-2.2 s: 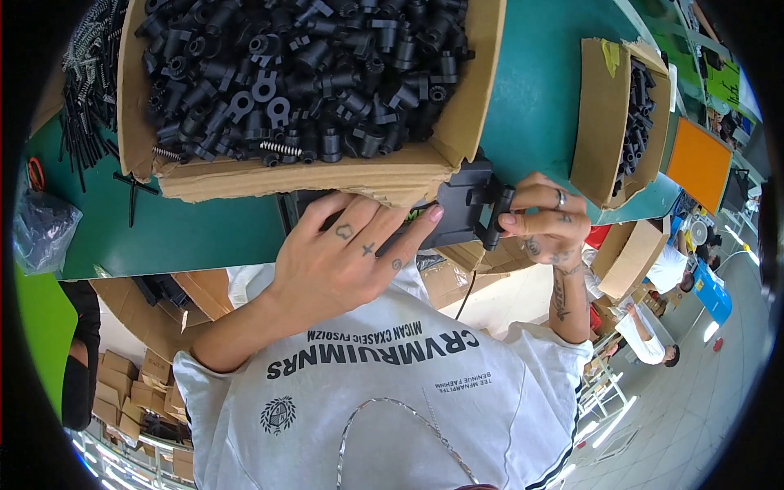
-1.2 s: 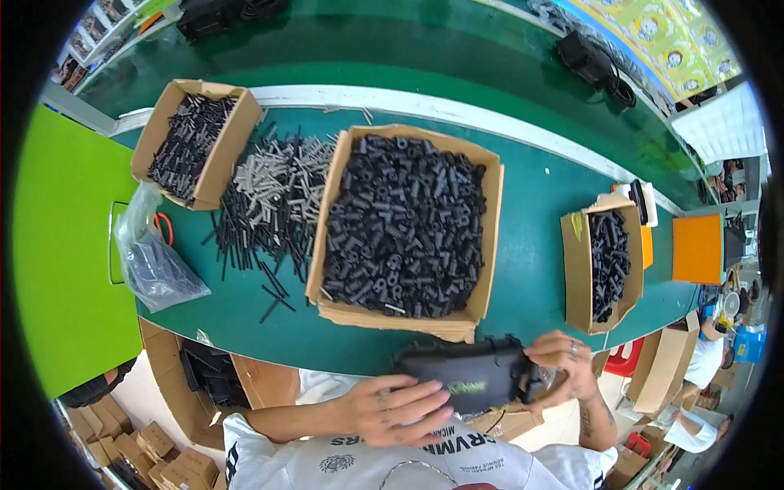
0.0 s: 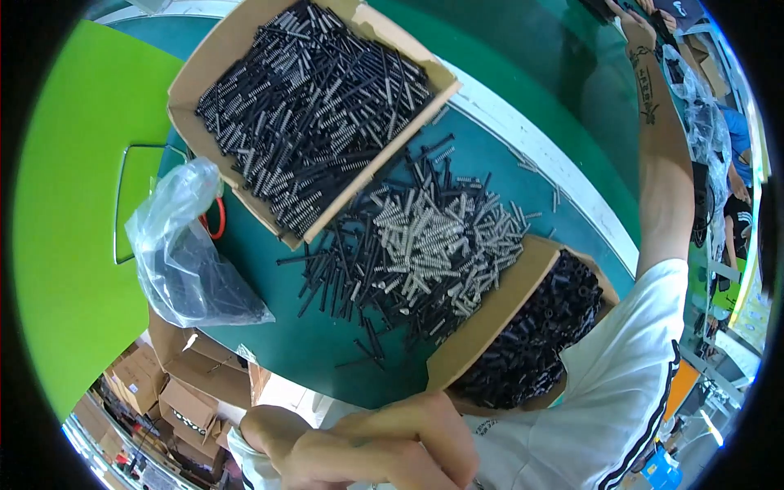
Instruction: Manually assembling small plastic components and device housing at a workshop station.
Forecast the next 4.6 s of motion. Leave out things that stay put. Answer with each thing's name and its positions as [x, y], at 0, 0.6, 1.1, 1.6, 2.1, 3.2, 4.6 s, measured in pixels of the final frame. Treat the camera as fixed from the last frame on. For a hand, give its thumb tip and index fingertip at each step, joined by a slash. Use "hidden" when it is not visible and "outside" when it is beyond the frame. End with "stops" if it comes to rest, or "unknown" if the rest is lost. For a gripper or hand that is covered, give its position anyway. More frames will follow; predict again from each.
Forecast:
left hand: outside outside outside/[394, 486] [464, 395]/[478, 394] [420, 323]/[419, 320] [407, 287]/[409, 289] [463, 462]/[519, 448]
right hand: [602, 27]/[623, 35] [544, 181]/[569, 167] [545, 177]/[553, 169] [529, 147]/[528, 139] [490, 139]/[498, 124] [539, 182]/[533, 171] [581, 427]/[586, 429]

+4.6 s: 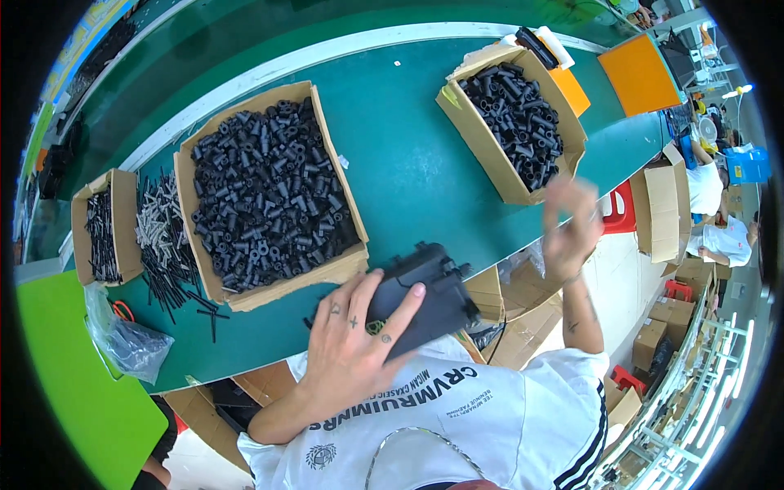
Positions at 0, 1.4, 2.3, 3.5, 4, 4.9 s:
black plastic housing with green logo: [398, 306] [357, 299] stops
black plastic T-shaped connector: hidden [418, 206] [335, 259] [299, 259] [321, 275] [398, 347]
black plastic cylindrical connector: hidden [287, 238] [320, 268] [292, 271] [310, 284] [377, 331]
left hand: [414, 357]/[422, 288] [298, 213]/[287, 213] [324, 280]/[306, 280] [277, 297]/[279, 269] [289, 299]/[302, 281] [373, 340]/[347, 290]
right hand: [551, 196]/[552, 190] [420, 221]/[424, 192] [340, 280]/[342, 258] [310, 266]/[307, 251] [350, 281]/[334, 280] [421, 365]/[365, 322]

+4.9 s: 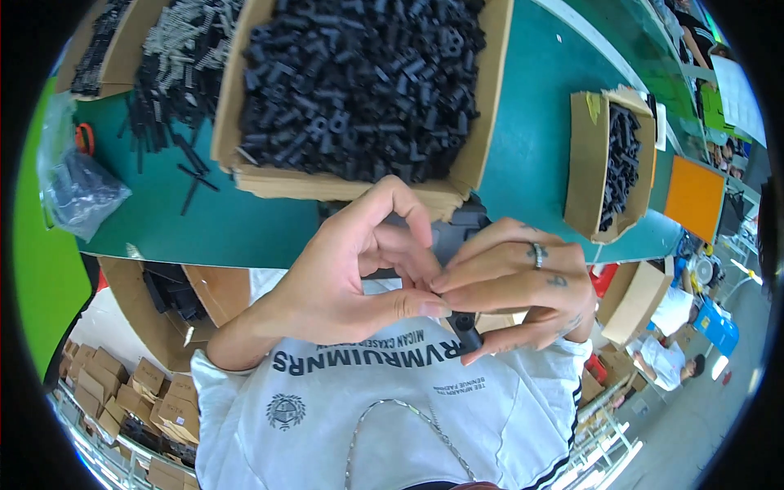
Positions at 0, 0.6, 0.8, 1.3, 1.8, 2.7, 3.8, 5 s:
black plastic housing with green logo: [410, 228] [397, 239] stops
black plastic T-shaped connector: [467, 333] [495, 268] [491, 268] [486, 259] [485, 267] [490, 267] stops
black plastic cylindrical connector: [451, 306] [500, 246] stops
left hand: [441, 315]/[431, 239] [412, 273]/[450, 225] [417, 266]/[446, 230] [413, 268]/[453, 229] [415, 267]/[445, 231] [414, 271]/[453, 230] stops
right hand: [468, 357]/[455, 295] [491, 299]/[501, 260] [486, 296]/[494, 257] [488, 272]/[493, 251] [488, 277]/[500, 244] [492, 272]/[495, 251] [494, 268]/[496, 252] [493, 266]/[505, 258]

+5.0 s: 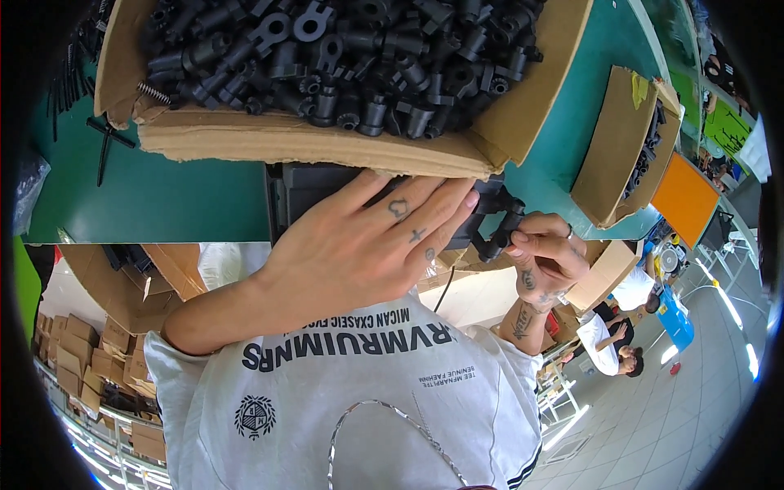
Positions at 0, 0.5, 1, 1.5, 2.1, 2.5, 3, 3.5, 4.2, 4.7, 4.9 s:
black plastic housing with green logo: [377, 203] [374, 204] [376, 198] [422, 278] hidden hidden hidden hidden hidden hidden hidden
black plastic T-shaped connector: [497, 243] [490, 240] [487, 233] [531, 331] hidden hidden hidden hidden hidden hidden hidden
black plastic cylindrical connector: [512, 219] [505, 213] [501, 206] [547, 302] hidden hidden hidden hidden hidden hidden hidden
small silver spring: hidden hidden hidden hidden hidden hidden hidden hidden hidden [147, 16] [129, 40]
left hand: [408, 240]/[462, 198] [404, 237]/[461, 195] [399, 233]/[458, 188] [410, 406]/[450, 404] [265, 195]/[258, 168] [276, 190]/[285, 167] [173, 169]/[143, 171] unknown
right hand: [497, 244]/[513, 238] [494, 239]/[509, 228] [487, 247]/[509, 225] [509, 314]/[557, 271] unknown

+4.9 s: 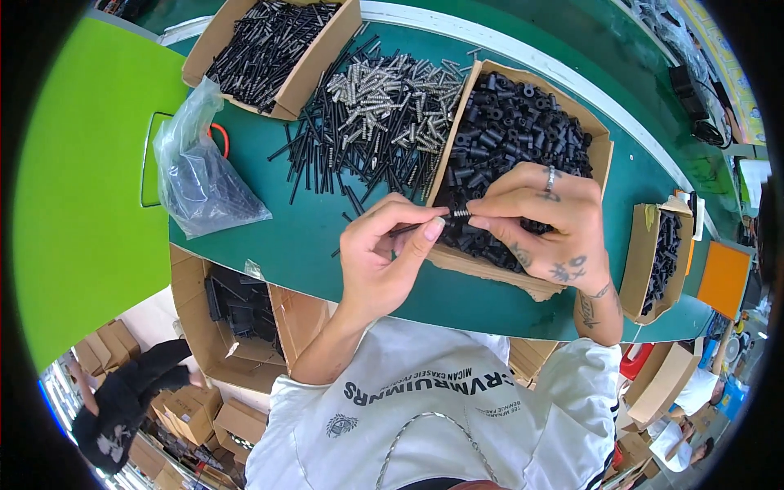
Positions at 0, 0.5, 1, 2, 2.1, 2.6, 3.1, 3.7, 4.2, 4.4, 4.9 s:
long black screw: [414, 225] [410, 223] [409, 234] [260, 96] hidden hidden hidden hidden hidden hidden hidden
long black screw: [360, 230] [360, 230] [360, 230] [360, 230] [360, 230] [360, 230] [360, 230] [360, 230] [360, 230] [360, 230] [356, 250]
small silver spring: [462, 214] [443, 219] [428, 227] hidden hidden hidden hidden hidden hidden hidden hidden
small silver spring: hidden hidden hidden hidden hidden hidden [469, 281] [452, 295] [447, 299] stops
left hand: [438, 224]/[441, 209] [427, 223]/[430, 217] [430, 233]/[426, 230] [273, 90]/[273, 85] [359, 163]/[363, 152] [423, 246]/[419, 231] [459, 293]/[457, 277] [439, 310]/[440, 286] [359, 246]/[358, 223] [347, 242]/[340, 219] [338, 253]/[336, 236]
right hand: [486, 222]/[479, 205] [472, 227]/[457, 212] [445, 240]/[441, 227] [497, 238]/[492, 223] [482, 247]/[475, 232] [503, 260]/[492, 246] [474, 287]/[484, 265] [456, 304]/[455, 288] [455, 304]/[456, 291] stops

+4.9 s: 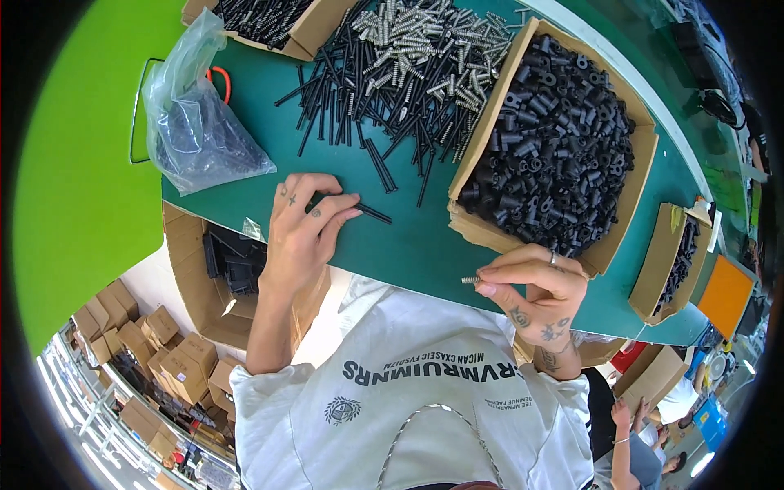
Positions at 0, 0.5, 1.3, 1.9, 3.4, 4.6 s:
long black screw: [371, 213] [369, 218] [404, 276] [408, 289] [408, 279] [429, 271]
long black screw: [374, 212] [371, 215] [406, 272] [409, 285] [408, 271] [429, 267]
small silver spring: [472, 279] [456, 263] [436, 263] [425, 282] [434, 267] [418, 265]
small silver spring: hidden hidden hidden hidden [434, 275] [417, 269]
left hand: [351, 213]/[351, 195] [343, 217]/[347, 205] [384, 279]/[386, 275] [390, 287]/[393, 287] [387, 277]/[389, 274] [410, 265]/[411, 240]
right hand: [477, 287]/[482, 274] [463, 268]/[470, 254] [446, 270]/[451, 254] [441, 286]/[435, 272] [446, 269]/[446, 259] [425, 282]/[423, 251]

